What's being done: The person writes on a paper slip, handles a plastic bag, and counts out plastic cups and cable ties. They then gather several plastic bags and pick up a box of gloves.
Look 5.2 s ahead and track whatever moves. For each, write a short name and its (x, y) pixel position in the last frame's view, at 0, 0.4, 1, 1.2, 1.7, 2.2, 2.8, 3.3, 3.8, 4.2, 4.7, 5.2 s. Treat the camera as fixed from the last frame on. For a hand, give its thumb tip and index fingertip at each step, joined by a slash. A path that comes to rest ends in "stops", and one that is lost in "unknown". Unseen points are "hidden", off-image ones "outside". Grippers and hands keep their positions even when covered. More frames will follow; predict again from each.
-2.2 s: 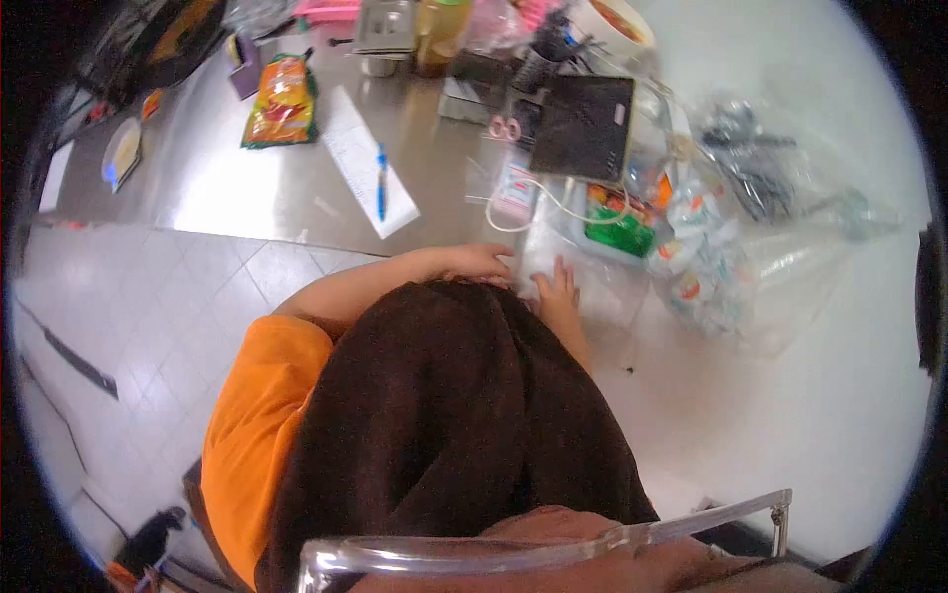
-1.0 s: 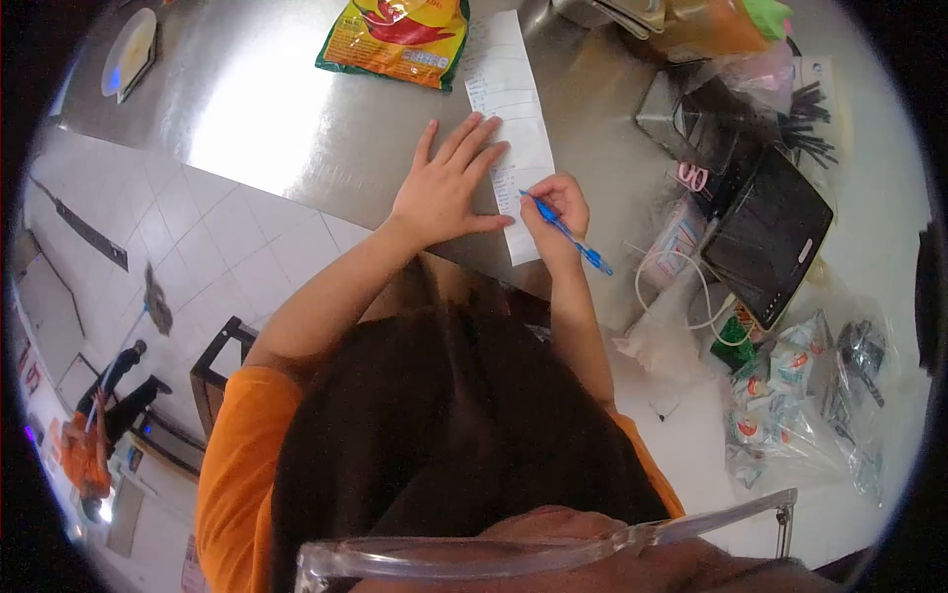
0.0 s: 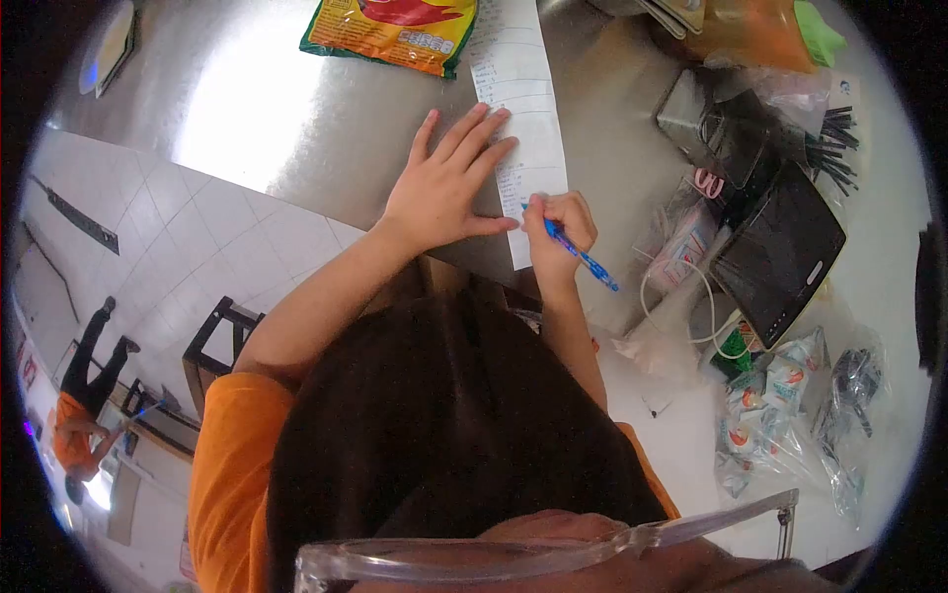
blue ballpoint pen: (573, 249) (578, 252) (577, 257) (577, 256) (580, 259) (576, 257) (649, 406) stops
pack of clear plastic bags with blue print: hidden hidden hidden hidden hidden hidden (781, 303) (781, 303) (807, 335) (765, 457) (706, 502) (687, 534)
right hand: (532, 200)/(545, 213) (541, 199)/(553, 216) (542, 206)/(550, 225) (541, 204)/(551, 223) (541, 206)/(550, 223) (521, 237)/(568, 207) (772, 376)/(784, 371) (763, 372)/(778, 370) (800, 347)/(805, 344) (702, 472)/(721, 478) (761, 506)/(789, 494) (713, 550)/(722, 544)

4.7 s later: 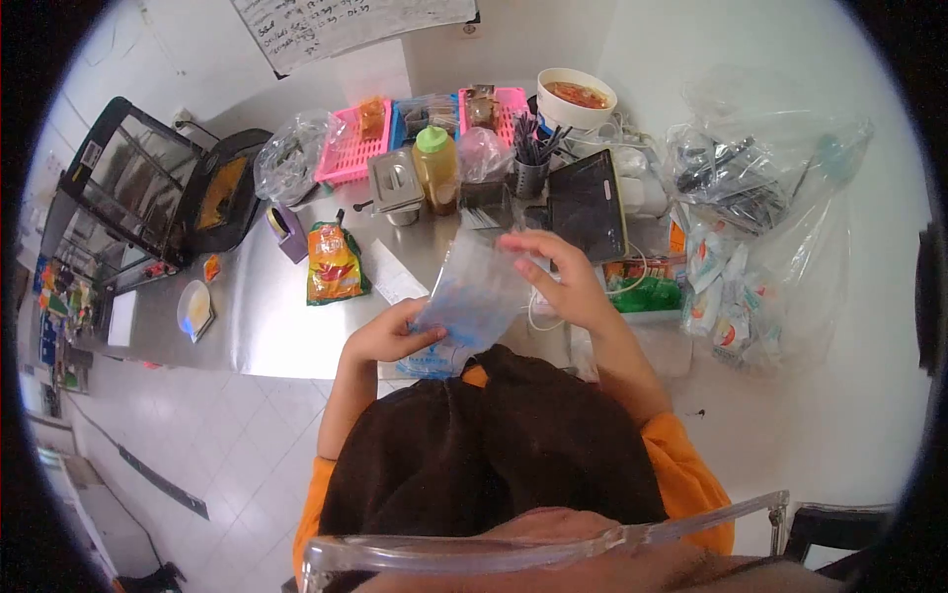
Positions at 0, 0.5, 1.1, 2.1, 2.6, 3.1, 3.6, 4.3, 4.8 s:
pack of clear plastic bags with blue print: (465, 304) (445, 314) (456, 312) (461, 323) (464, 339) (459, 332) (462, 333) (486, 301) (661, 215)
left hand: (440, 335)/(453, 309) (426, 317)/(429, 309) (430, 322)/(431, 315) (436, 333)/(436, 327) (437, 350)/(433, 343) (432, 347)/(429, 341) (436, 349)/(434, 340) (457, 320)/(469, 299) (408, 317)/(402, 303)
right hand: (517, 268)/(510, 242) (507, 314)/(499, 303) (510, 282)/(510, 288) (515, 302)/(504, 306) (518, 329)/(507, 334) (511, 328)/(502, 319) (509, 316)/(509, 327) (510, 327)/(504, 310) (685, 236)/(684, 230)

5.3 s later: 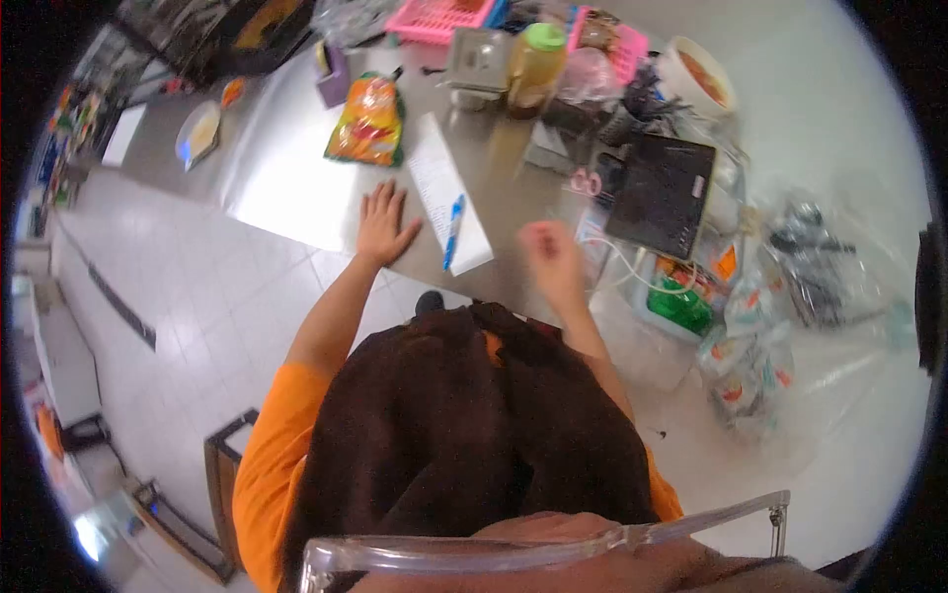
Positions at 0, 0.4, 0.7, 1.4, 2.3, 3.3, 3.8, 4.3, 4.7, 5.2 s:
blue ballpoint pen: (453, 233) (448, 221) (471, 241) (477, 246) (456, 232) stops
stack of clear plastic cups: hidden hidden hidden hidden hidden (702, 194) (702, 199) (703, 193) (716, 193) (719, 264)
left hand: (418, 221)/(400, 189) (423, 228)/(422, 199) (422, 226)/(421, 197) unknown
right hand: (527, 238)/(530, 237) (449, 242)/(456, 249) (453, 235)/(460, 232) (455, 235)/(464, 234) (710, 178)/(713, 175) (716, 178)/(706, 190) (708, 185)/(704, 178) (709, 189)/(704, 173) (735, 201)/(725, 193) (717, 294)/(745, 272)

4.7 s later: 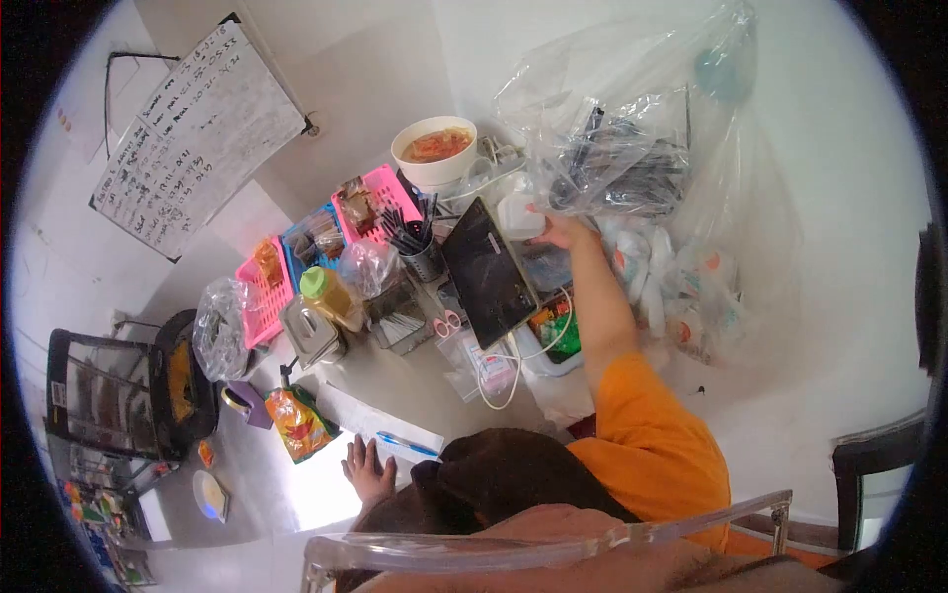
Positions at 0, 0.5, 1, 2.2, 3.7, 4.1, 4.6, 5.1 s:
stack of clear plastic cups: (521, 216) (543, 298) (403, 483) (431, 530) (423, 533) (423, 533) (422, 534) (415, 537)
left hand: (391, 462)/(372, 443) (374, 467)/(345, 453) (401, 527)/(342, 455) (406, 540)/(424, 506) (403, 540)/(404, 505) (404, 535)/(388, 486) (404, 534)/(378, 483) (389, 536)/(358, 499)
right hand: (531, 208)/(526, 207) (550, 330)/(565, 272) (465, 475)/(435, 420) (466, 507)/(449, 491) (437, 515)/(425, 502) (431, 517)/(419, 503) (421, 524)/(416, 503) (417, 529)/(412, 508)

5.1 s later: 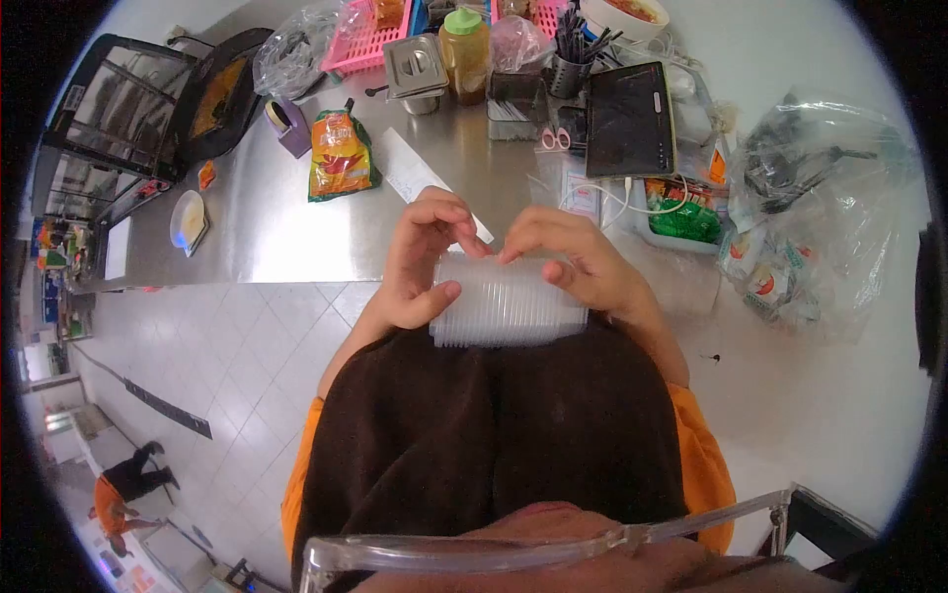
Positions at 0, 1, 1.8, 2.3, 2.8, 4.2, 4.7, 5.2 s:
stack of clear plastic cups: (510, 299) (507, 291) (500, 291) (499, 294) (500, 297) (540, 276) (651, 123) (722, 72)
left hand: (460, 287)/(462, 213) (407, 273)/(415, 216) (390, 277)/(399, 208) (395, 281)/(404, 211) (394, 282)/(407, 214) (494, 221)/(515, 216) (604, 77)/(604, 44) (443, 226)/(428, 208)
right hand: (548, 279)/(516, 262) (527, 264)/(506, 253) (504, 265)/(486, 251) (494, 272)/(478, 255) (497, 273)/(470, 255) (590, 305)/(570, 224) (711, 168)/(662, 116) (745, 110)/(730, 80)

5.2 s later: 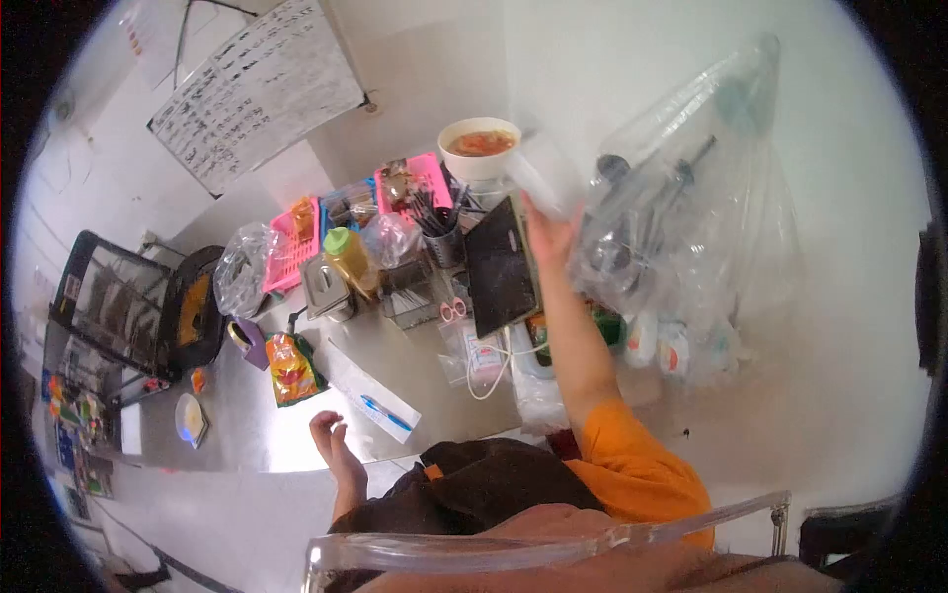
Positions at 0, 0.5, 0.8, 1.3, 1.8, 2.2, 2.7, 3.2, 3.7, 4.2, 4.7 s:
stack of clear plastic cups: (545, 178) (553, 227) (547, 209) hidden hidden hidden hidden hidden hidden hidden hidden
left hand: (343, 427)/(330, 416) (331, 482)/(321, 477) (342, 459)/(332, 451) (352, 426)/(331, 411) unknown
right hand: (580, 201)/(559, 178) (565, 221)/(567, 224) (520, 210)/(548, 201) (558, 227)/(569, 222) (392, 425)/(399, 415) (373, 412)/(373, 406) (371, 411)/(371, 406) (371, 413)/(372, 407) (371, 403)/(374, 401) (374, 303)/(376, 295) (403, 308)/(411, 293)

